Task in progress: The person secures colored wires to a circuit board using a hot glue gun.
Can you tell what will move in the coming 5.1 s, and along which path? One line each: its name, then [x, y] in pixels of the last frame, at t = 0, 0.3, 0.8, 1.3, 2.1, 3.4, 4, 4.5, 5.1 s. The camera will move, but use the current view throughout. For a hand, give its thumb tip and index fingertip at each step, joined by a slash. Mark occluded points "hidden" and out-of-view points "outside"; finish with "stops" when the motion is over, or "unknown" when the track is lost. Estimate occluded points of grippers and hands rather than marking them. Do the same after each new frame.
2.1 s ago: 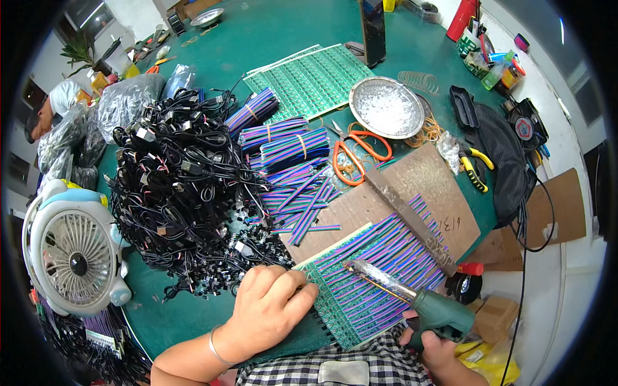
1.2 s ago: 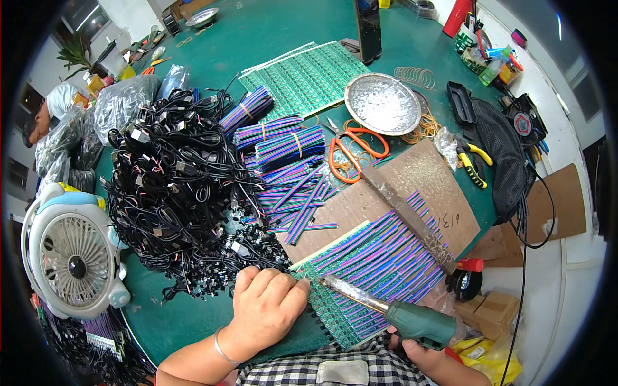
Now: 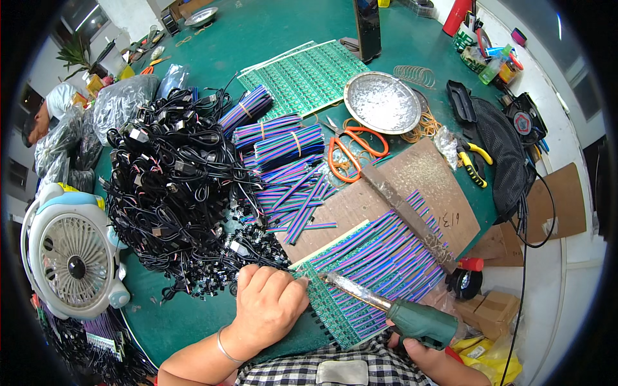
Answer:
green soldering gun: [406, 315] [407, 314] [405, 318] [401, 318] [441, 284] [433, 297] [417, 311] [404, 317] [415, 313]
black USB cable: hidden hidden hidden hidden hidden [294, 290] [292, 275] stops
left hand: [299, 290]/[302, 286] [298, 290]/[302, 285] [302, 295]/[307, 288] [300, 298]/[310, 288] [218, 265]/[221, 252] [293, 305]/[298, 298] [303, 292]/[303, 288] stops
right hand: [403, 340]/[393, 320] [405, 341]/[395, 321] [404, 341]/[398, 323] [398, 343]/[397, 327] [435, 315]/[426, 290] [418, 326]/[420, 293] [416, 336]/[410, 308] [401, 341]/[399, 321] [414, 338]/[406, 314]

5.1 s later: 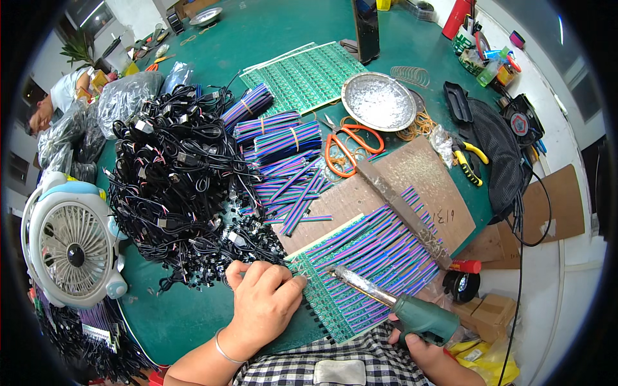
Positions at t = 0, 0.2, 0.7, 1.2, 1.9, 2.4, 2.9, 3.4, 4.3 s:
green soldering gun: [410, 310] [407, 312] [404, 312] [400, 317] [400, 319] [406, 318] [404, 318] [431, 293] [424, 293]
right hand: [409, 335]/[401, 311] [405, 337]/[397, 315] [403, 337]/[393, 319] [395, 342]/[390, 326] [388, 339]/[388, 322] [395, 341]/[393, 324] [395, 342]/[391, 318] [427, 319]/[417, 293] [418, 320]/[412, 293]

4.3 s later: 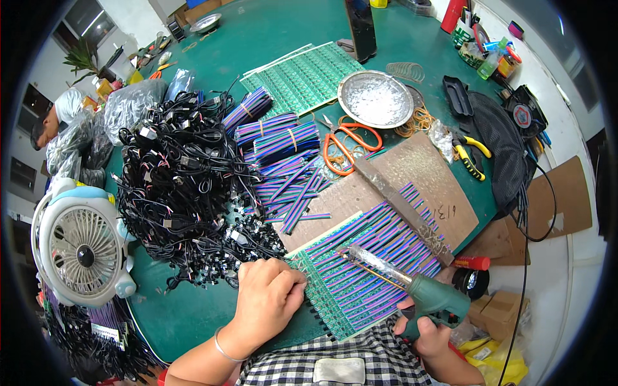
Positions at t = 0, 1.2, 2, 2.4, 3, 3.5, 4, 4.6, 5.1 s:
green soldering gun: [426, 290] [398, 314] [452, 288] [455, 284] [448, 290] [443, 299] [416, 317] [402, 316] [417, 309]
black USB cable: hidden [294, 285] [278, 291] [270, 294] stops
black USB cable: hidden hidden hidden hidden [166, 184] [281, 273] [241, 291] stops
left hand: [299, 286]/[299, 283] [304, 284]/[300, 284] [308, 271]/[304, 270] [219, 243]/[221, 236] [166, 207]/[167, 194] [281, 295]/[290, 281] [309, 291]/[306, 289] stops
right hand: [420, 318]/[414, 291] [391, 339]/[390, 323] [445, 314]/[427, 290] [443, 313]/[426, 290] [436, 317]/[429, 291] [429, 326]/[424, 300] [412, 341]/[402, 322] [397, 340]/[397, 323] [410, 334]/[412, 304]

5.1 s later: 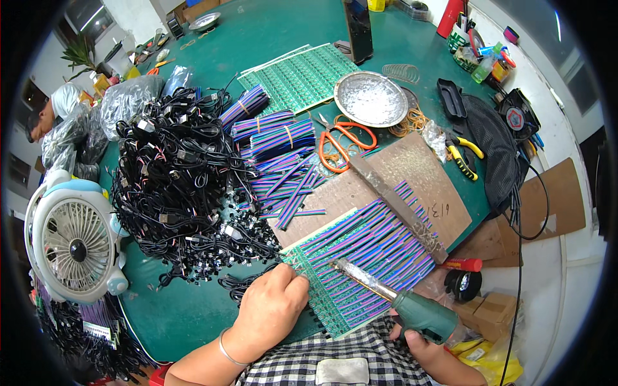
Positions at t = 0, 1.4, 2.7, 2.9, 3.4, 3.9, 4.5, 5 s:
green soldering gun: [411, 307] [362, 244] [395, 324] [393, 323] [439, 291] [430, 286] [426, 287] [451, 271]
black USB cable: [237, 288] [236, 287] [240, 284] [239, 283] [251, 284] [269, 295] stops
black USB cable: hidden hidden hidden hidden hidden [176, 217] [197, 263] [220, 288]
left hand: [301, 292]/[302, 282] [302, 288]/[304, 282] [298, 300]/[304, 291] [298, 299]/[305, 290] [307, 302]/[312, 290] [175, 224]/[170, 208] [204, 262]/[195, 250] [238, 281]/[244, 274]
right hand: [406, 332]/[407, 302] [358, 289]/[349, 241] [387, 347]/[386, 326] [388, 344]/[386, 324] [427, 314]/[418, 288] [418, 310]/[411, 286] [417, 311]/[411, 284] [461, 290]/[408, 275]

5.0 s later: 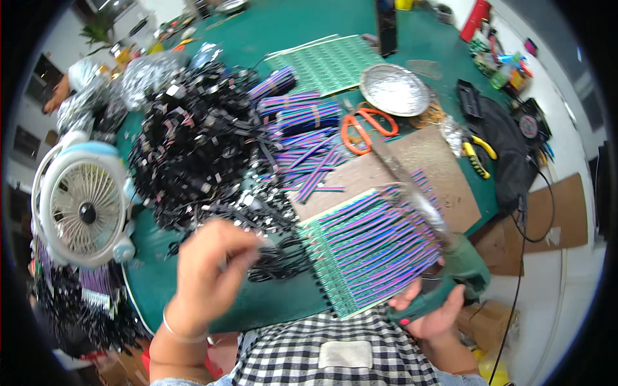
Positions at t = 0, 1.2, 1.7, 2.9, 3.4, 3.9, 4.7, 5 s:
green soldering gun: [459, 261] [414, 263] [414, 312] [416, 312] [405, 315] [402, 314] [437, 290] [438, 284]
black USB cable: [232, 256] hidden hidden hidden hidden hidden hidden [280, 292]
left hand: [250, 250]/[258, 243] [305, 291]/[321, 277] [303, 279]/[316, 265] [303, 278]/[317, 267] [307, 279]/[315, 268] [311, 279]/[315, 271] [294, 269]/[295, 261] [206, 191]/[214, 178]
right hand: [467, 281]/[417, 261] [381, 302]/[378, 292] [398, 334]/[398, 314] [388, 332]/[394, 320] [392, 337]/[395, 319] [393, 335]/[393, 317] [428, 314]/[420, 287] [426, 307]/[419, 283]

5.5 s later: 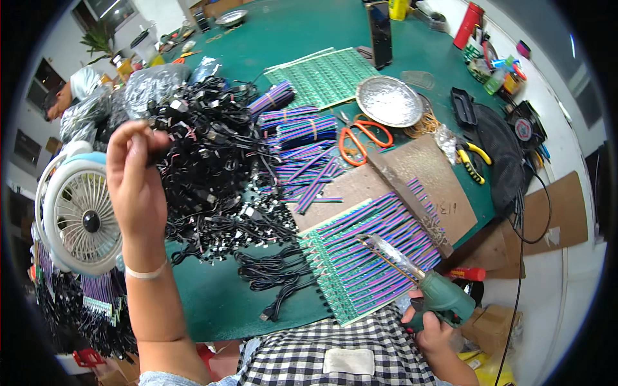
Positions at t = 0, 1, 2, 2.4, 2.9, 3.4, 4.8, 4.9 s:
green soldering gun: [436, 289] [408, 321] [410, 322] [405, 322] [415, 317] [410, 317] stops
black USB cable: [154, 152] [261, 261] [262, 262] [262, 265] [261, 264] [261, 263] [248, 270] [249, 270]
left hand: [135, 138]/[144, 124] [310, 291]/[324, 279] [310, 293]/[321, 281] [313, 295]/[323, 285] unknown
right hand: [424, 313]/[423, 285] [396, 343]/[398, 329] [397, 343]/[398, 329] [395, 343]/[396, 329] [402, 338]/[401, 327] [399, 339]/[401, 325] [394, 338]/[397, 318] [395, 337]/[398, 318]

